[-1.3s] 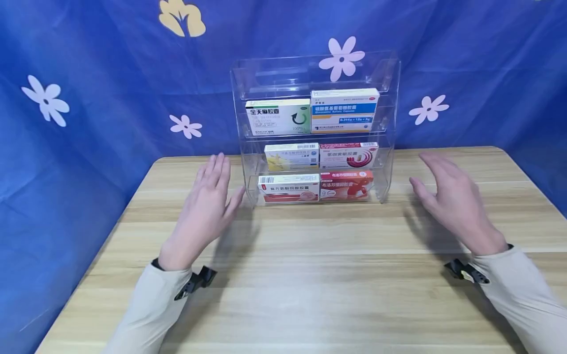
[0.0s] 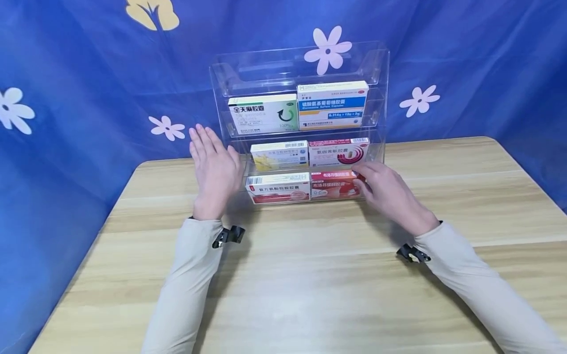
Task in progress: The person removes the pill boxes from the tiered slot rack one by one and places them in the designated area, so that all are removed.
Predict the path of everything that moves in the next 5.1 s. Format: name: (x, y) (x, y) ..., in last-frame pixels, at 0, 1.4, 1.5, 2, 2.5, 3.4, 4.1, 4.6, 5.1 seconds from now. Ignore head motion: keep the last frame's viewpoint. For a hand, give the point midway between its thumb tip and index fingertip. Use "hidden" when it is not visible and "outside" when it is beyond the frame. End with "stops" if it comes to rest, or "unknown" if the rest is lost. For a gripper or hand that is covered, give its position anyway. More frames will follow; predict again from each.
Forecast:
red-pink pill box: (336, 185) (344, 175) (345, 174) (345, 175) (342, 197) (342, 217) stops
right hand: (338, 175) (352, 165) (353, 163) (355, 165) (350, 189) (352, 205) (345, 211) (330, 224) (330, 222)

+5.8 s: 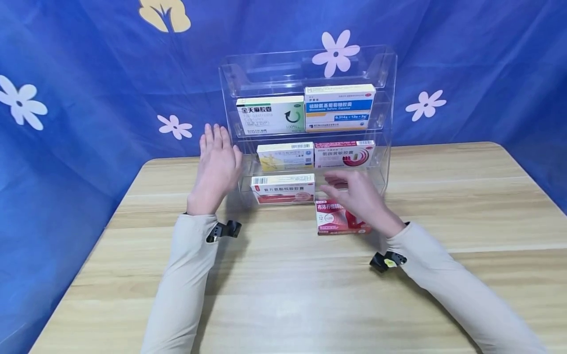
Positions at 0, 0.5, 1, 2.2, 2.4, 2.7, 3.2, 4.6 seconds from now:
white pill box with red stripe: (283, 189) (283, 189) (282, 189) (280, 182) (283, 179) (284, 178) (280, 199) (286, 216)
right hand: (307, 183) (299, 179) (297, 182) (297, 177) (300, 175) (302, 174) (298, 187) (302, 198)

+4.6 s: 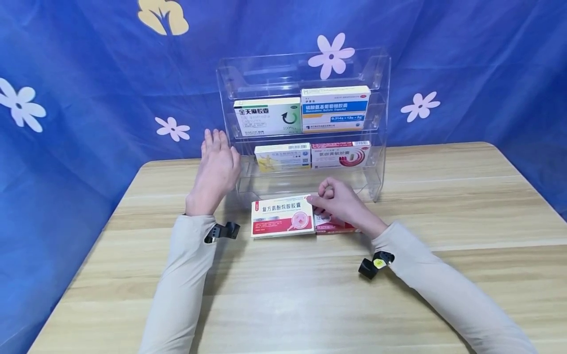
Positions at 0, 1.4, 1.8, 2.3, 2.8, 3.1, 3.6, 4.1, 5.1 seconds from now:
right hand: (299, 198) (277, 235) (278, 232) (278, 232) (279, 233) (279, 232) (284, 203) (336, 143) (349, 142)

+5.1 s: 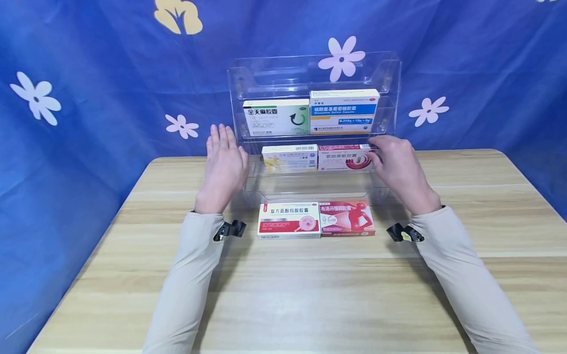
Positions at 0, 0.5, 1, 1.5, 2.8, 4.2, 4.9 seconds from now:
white pill box with magenta arcs: (347, 157) (346, 158) (347, 157) (347, 156) (348, 153) (354, 147) (359, 216)
right hand: (356, 145) (356, 146) (356, 146) (356, 148) (358, 145) (375, 140) (376, 203)

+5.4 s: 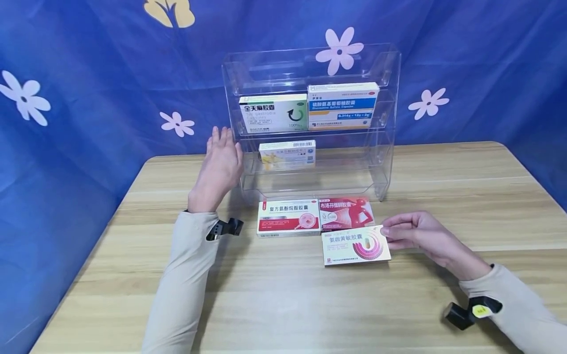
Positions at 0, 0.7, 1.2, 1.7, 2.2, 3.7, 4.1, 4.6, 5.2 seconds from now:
yellow and white pill box: (288, 154) (288, 154) (288, 154) (288, 154) (288, 154) (286, 156) (285, 151) (285, 150) (296, 188)
right hand: (369, 231) (369, 235) (370, 223) (355, 203) (341, 182) (296, 149) (297, 144) (301, 145) (312, 180)

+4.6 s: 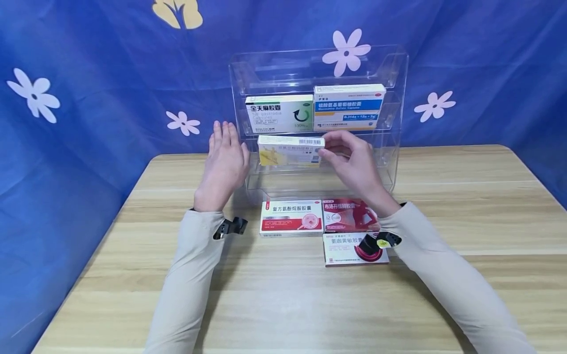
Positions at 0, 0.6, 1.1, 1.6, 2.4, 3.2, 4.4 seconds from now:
yellow and white pill box: (291, 150) (301, 188) (303, 211) (299, 226) (294, 247) (296, 250) (295, 252)
right hand: (306, 145) (317, 181) (318, 202) (312, 217) (303, 235) (304, 229) (291, 255)

